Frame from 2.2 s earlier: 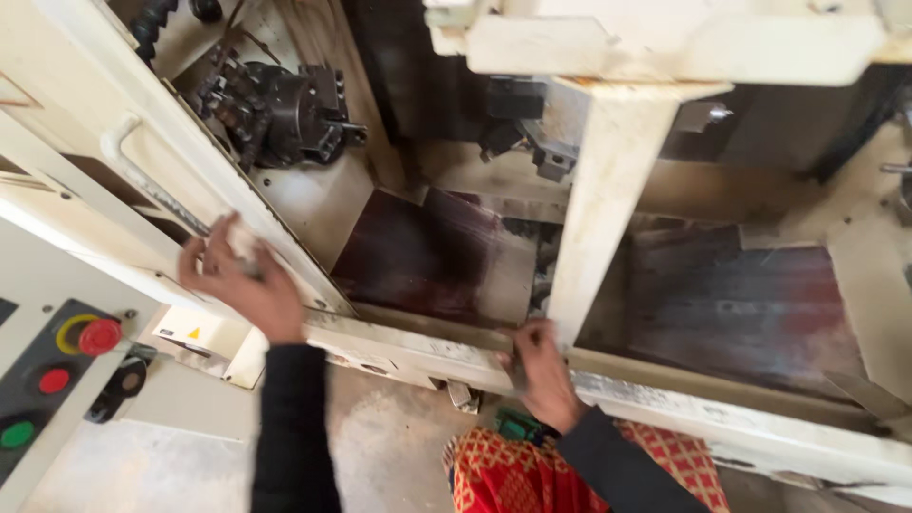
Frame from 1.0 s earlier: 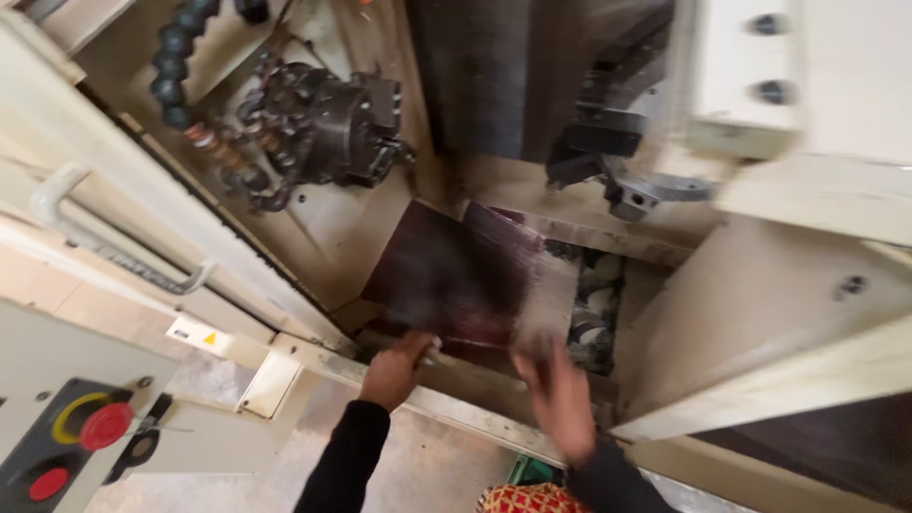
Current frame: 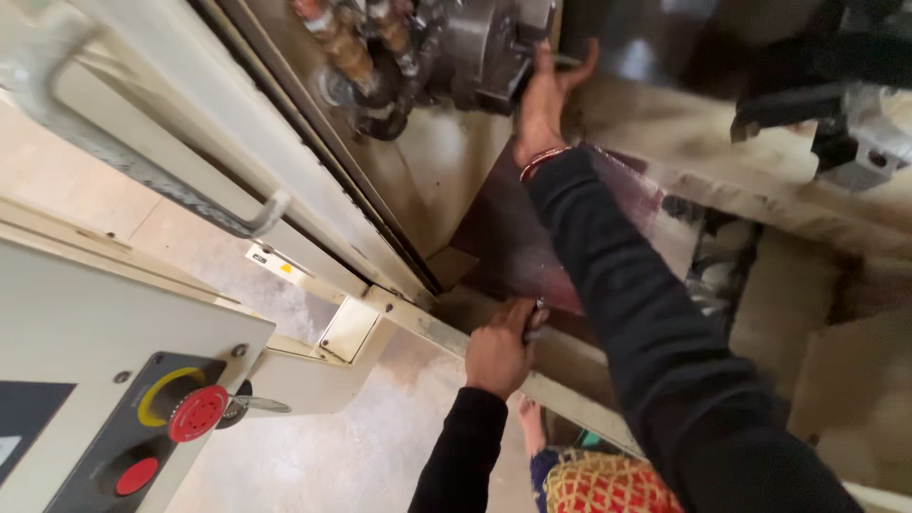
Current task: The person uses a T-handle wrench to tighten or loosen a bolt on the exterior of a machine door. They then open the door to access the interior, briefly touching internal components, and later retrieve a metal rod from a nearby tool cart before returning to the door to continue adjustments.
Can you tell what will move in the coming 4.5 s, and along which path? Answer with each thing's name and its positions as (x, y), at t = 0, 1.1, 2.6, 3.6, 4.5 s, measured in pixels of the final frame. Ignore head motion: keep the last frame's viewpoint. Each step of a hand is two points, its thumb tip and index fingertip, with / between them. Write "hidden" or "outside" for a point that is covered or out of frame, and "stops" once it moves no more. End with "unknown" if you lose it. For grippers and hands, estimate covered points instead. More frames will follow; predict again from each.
shiny machined metal rod: (536, 318) (526, 311) outside outside outside
dark metal rod blank: (553, 58) (534, 50) hidden hidden hidden
left hand: (534, 333)/(531, 305) (522, 318)/(522, 292) outside outside (837, 500)/(864, 483)
right hand: (543, 49)/(594, 44) (548, 54)/(559, 45) outside outside outside

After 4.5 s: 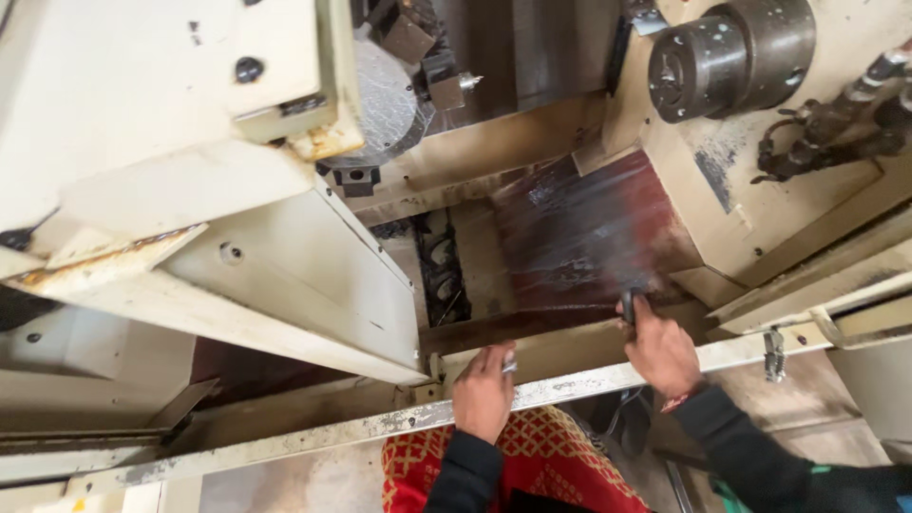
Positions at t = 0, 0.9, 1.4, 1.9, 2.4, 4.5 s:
shiny machined metal rod: (506, 366) (497, 382) (485, 380) (481, 383) (490, 380) hidden
dark metal rod blank: (628, 308) (617, 100) (623, 95) (629, 90) (643, 85) (643, 85)
left hand: (504, 370)/(504, 349) (499, 380)/(497, 362) (486, 378)/(491, 357) (485, 369)/(489, 359) (492, 369)/(495, 358) (476, 404)/(479, 401)
right hand: (626, 333)/(627, 294) (613, 113)/(584, 105) unknown

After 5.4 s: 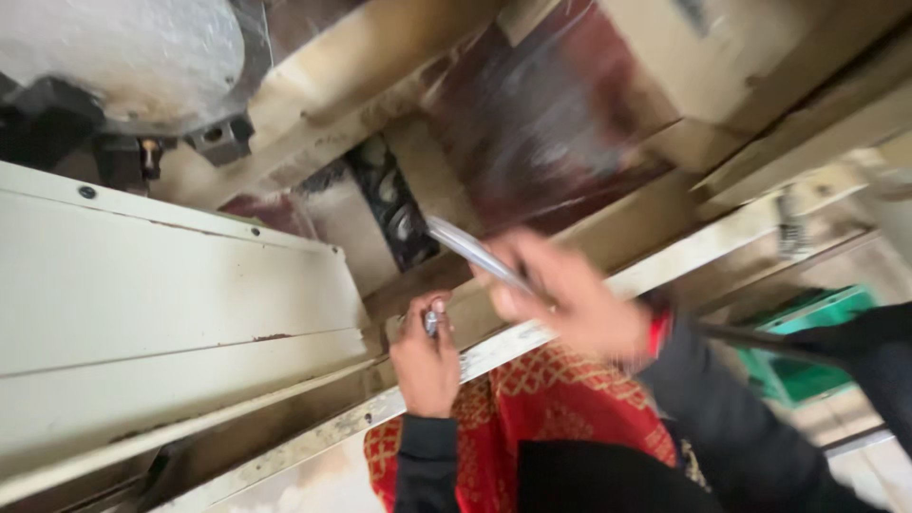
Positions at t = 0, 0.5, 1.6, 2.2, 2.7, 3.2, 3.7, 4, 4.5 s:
cream sliding machine door with handle and latch: (848, 150) outside (533, 239) (531, 219) (514, 155) (459, 138) (410, 204) (413, 242) (413, 242)
shiny machined metal rod: (430, 321) (447, 295) outside outside outside outside (205, 475) (449, 482) (497, 512)
shiny machined metal rod: (487, 262) outside hidden (577, 249) (525, 288) (407, 355) (411, 393) (575, 437) (521, 492)
left hand: (438, 302)/(443, 296) (452, 292)/(451, 276) outside outside outside outside (230, 455)/(170, 428) (413, 443)/(409, 424) (464, 479)/(469, 449)
right hand: (509, 294)/(499, 275) outside (572, 218)/(578, 197) (557, 231)/(573, 192) (507, 269)/(523, 240) (408, 336)/(416, 310) (426, 371)/(407, 341) (546, 390)/(532, 390) (512, 484)/(486, 446)

